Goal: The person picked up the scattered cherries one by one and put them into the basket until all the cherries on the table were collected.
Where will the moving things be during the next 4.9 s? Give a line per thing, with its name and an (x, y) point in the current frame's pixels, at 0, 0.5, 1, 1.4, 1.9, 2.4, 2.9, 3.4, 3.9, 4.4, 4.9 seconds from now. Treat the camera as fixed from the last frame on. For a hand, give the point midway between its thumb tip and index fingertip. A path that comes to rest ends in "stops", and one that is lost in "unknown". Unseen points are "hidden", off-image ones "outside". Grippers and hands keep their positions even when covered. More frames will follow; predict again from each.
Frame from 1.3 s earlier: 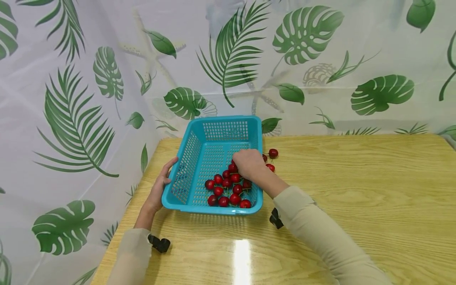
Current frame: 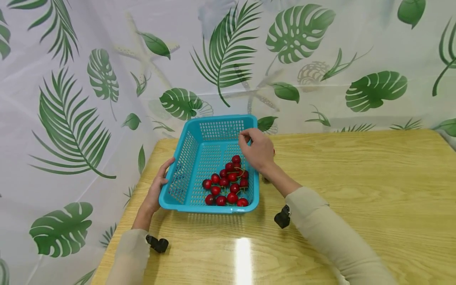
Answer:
red cherry: (269, 152) (269, 152) (269, 152) (268, 151) (267, 150) (280, 150) (278, 148) (267, 134) (238, 152) (220, 174) (203, 194)
right hand: (248, 137) (281, 142) (278, 153) (270, 150) (271, 152) (284, 156) (282, 145) (277, 129) (246, 142) (225, 180) (221, 191)

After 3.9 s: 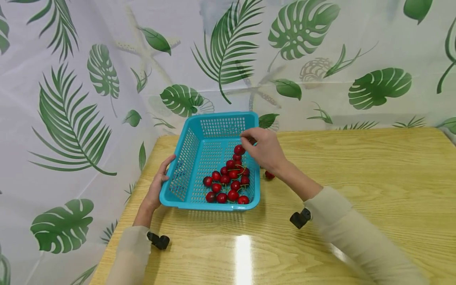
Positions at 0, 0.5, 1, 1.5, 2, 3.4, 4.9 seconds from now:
red cherry: (239, 150) (221, 171) (203, 192) stops
bright red cherry: (266, 163) (266, 163) (266, 163) (266, 163) (266, 163) (266, 163) (270, 132)
right hand: (247, 139) (225, 178) (222, 188) (224, 192) (226, 192) (279, 151) (285, 134)

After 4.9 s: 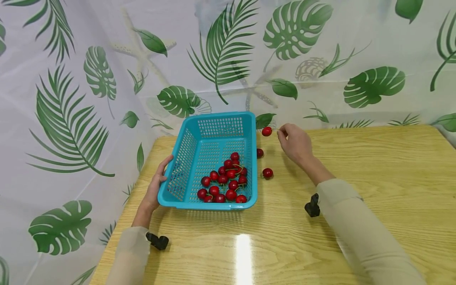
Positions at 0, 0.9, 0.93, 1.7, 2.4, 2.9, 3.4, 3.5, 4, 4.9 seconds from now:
bright red cherry: (266, 131) (236, 140) (235, 141) (239, 159) (242, 159) stops
right hand: (282, 133) (253, 138) (252, 139) (252, 151) (252, 151) (265, 139) (266, 149) (264, 150) (266, 153) (288, 144)

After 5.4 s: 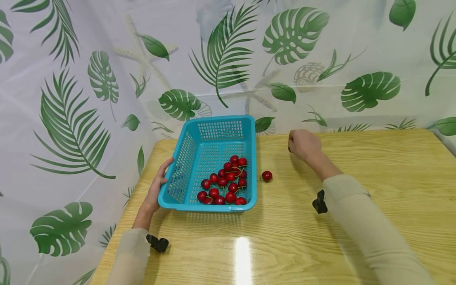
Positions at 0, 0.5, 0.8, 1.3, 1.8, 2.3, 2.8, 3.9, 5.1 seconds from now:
dark red cherry: (290, 148) (272, 129) (246, 136) (210, 165) (195, 189) (196, 188) (194, 192) stops
right hand: (292, 142) (277, 123) (254, 127) (226, 157) (210, 179) (211, 184) (258, 148) (270, 174) unknown

